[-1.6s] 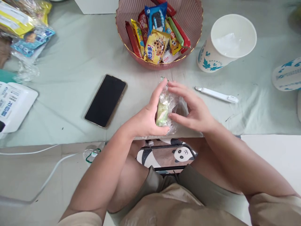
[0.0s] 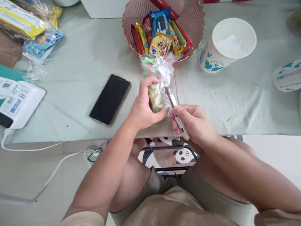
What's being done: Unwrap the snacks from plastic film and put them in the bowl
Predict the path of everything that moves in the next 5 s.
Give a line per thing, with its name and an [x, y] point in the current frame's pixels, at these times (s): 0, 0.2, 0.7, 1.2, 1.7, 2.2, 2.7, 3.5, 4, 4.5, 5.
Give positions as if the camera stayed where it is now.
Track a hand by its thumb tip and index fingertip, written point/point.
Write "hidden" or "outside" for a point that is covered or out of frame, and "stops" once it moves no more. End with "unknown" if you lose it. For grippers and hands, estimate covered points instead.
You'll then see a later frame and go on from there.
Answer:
white utility knife: [177, 114] [170, 115] [169, 117] [218, 79] stops
bunch of green, white and red snack bars: [157, 87] [148, 81] [129, 75] [159, 88] [158, 93] [171, 113] [171, 111] [177, 102] [168, 97] [169, 96] [173, 105]
clear plastic film: [159, 79] [150, 74] [132, 73] [162, 85] [159, 99] [166, 119] [172, 115] [186, 96] [181, 98] [182, 98] [185, 112]
left hand: [171, 111]/[158, 83] [166, 108]/[149, 76] [142, 92]/[120, 61] [165, 98]/[156, 74] [163, 101]/[151, 68] [170, 127]/[178, 93] [169, 127]/[177, 94] [174, 127]/[175, 93] [170, 104]/[168, 88] [166, 95]/[162, 84] [173, 105]/[166, 99]
right hand: [168, 105]/[171, 120] [161, 112]/[167, 126] [165, 118]/[174, 130] [180, 113]/[179, 96] [177, 139]/[173, 139] [182, 110]/[182, 97] [201, 84]/[197, 93] [188, 89]/[187, 98] [205, 82]/[204, 93] [191, 95]/[198, 90] [197, 96]/[206, 87]

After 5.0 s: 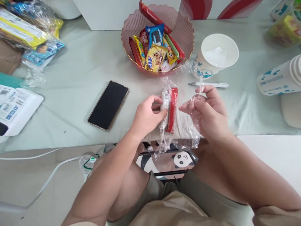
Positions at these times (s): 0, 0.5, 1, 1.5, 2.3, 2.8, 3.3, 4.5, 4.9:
bunch of green, white and red snack bars: [169, 109] [165, 110] [175, 109] [186, 108] [214, 99] [183, 5] [161, 48] stops
clear plastic film: [181, 116] [184, 115] [171, 116] [160, 109] [149, 116] [144, 116] [135, 132] [179, 143] [185, 130]
left hand: [169, 109]/[162, 104] [158, 102]/[156, 108] [160, 96]/[158, 101] [143, 92]/[150, 98] [118, 94]/[116, 99] [126, 93]/[124, 96] [139, 98]/[134, 102] [160, 105]/[157, 111] [148, 112]/[149, 107]
right hand: [190, 101]/[198, 93] [211, 101]/[212, 86] [167, 110]/[177, 91] [184, 100]/[177, 103] [214, 105]/[212, 93] [166, 15]/outside [161, 129]/[159, 81] [177, 110]/[176, 103] [194, 92]/[196, 90]

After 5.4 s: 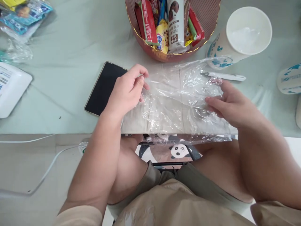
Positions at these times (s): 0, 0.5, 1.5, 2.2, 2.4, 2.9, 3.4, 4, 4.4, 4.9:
clear plastic film: [183, 100] [183, 109] [187, 91] [187, 94] [187, 97] [170, 91] [172, 87] [189, 86] [204, 89] [189, 86]
left hand: [147, 82]/[146, 78] [147, 69]/[139, 74] [146, 65]/[146, 72] [146, 75]/[139, 82] [146, 71]/[137, 80] [129, 55]/[124, 66] [120, 56]/[125, 66] [149, 74]/[147, 74] [149, 69]/[137, 70] [156, 80]/[150, 66]
right hand: [202, 100]/[203, 86] [212, 106]/[211, 106] [241, 86]/[220, 99] [237, 81]/[243, 89] [248, 79]/[251, 85] [227, 101]/[241, 69] [221, 101]/[231, 72] [230, 90]/[231, 84] [255, 88]/[271, 88] [231, 85]/[242, 73]

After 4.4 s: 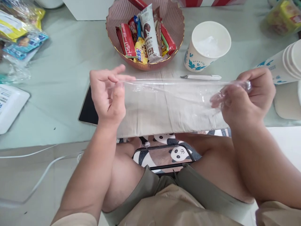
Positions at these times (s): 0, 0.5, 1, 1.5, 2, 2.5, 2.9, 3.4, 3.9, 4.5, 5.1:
clear plastic film: [174, 91] [169, 90] [167, 91] [160, 112] [166, 100] [167, 94] [167, 94] [175, 105] [167, 99] [170, 98] [173, 113]
left hand: [122, 80]/[116, 81] [139, 87]/[132, 76] [139, 94]/[135, 83] [146, 110]/[150, 97] [130, 77]/[134, 79] [152, 99]/[150, 86] [151, 103]/[159, 101] [161, 104]/[161, 96] [163, 96]/[160, 88] [159, 100]/[158, 94] [161, 114]/[160, 105]
right hand: [219, 86]/[232, 85] [207, 85]/[214, 74] [196, 99]/[203, 76] [180, 112]/[176, 91] [175, 101]/[174, 100] [175, 100]/[185, 76] [176, 108]/[175, 93] [186, 95]/[189, 88] [175, 102]/[176, 100] [177, 97]/[179, 95] [178, 100]/[178, 92]

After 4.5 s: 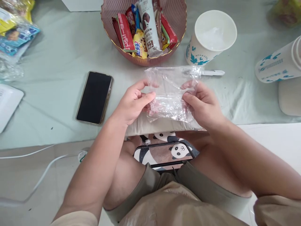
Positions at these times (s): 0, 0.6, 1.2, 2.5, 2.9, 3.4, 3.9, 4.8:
clear plastic film: [171, 94] [175, 110] [169, 101] [154, 106] [156, 98] [158, 95] [164, 88] [159, 103]
left hand: [160, 97]/[159, 91] [162, 112]/[161, 102] [163, 101]/[164, 92] [151, 94]/[149, 83] [158, 106]/[161, 94] [158, 93]/[154, 89] [160, 98]/[162, 93] [153, 96]/[154, 97]
right hand: [179, 94]/[181, 92] [180, 96]/[179, 88] [172, 111]/[173, 113] [156, 116]/[159, 111] [159, 100]/[166, 86] [169, 93]/[171, 76] [166, 87]/[175, 97] [172, 92]/[170, 99]

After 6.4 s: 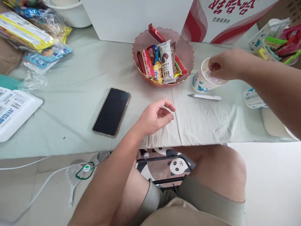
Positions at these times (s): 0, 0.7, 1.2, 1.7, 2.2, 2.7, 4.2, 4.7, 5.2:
film-wrapped blue snack packets: [47, 58] [47, 58] [47, 58] [57, 67] [126, 91] [174, 117] [168, 121] [168, 117] [175, 106]
left hand: [174, 118]/[172, 112] [76, 82]/[88, 94] [29, 87]/[50, 100] [22, 91]/[39, 105] [80, 87]/[101, 89] [167, 106]/[172, 107] [173, 96]/[180, 107] unknown
right hand: [210, 74]/[214, 76] [198, 55]/[203, 60] [64, 64]/[48, 64] [57, 62]/[57, 66] [133, 98]/[130, 97] [175, 117]/[174, 103] [186, 112]/[186, 111] [168, 137]/[170, 117] [177, 118]/[175, 111]

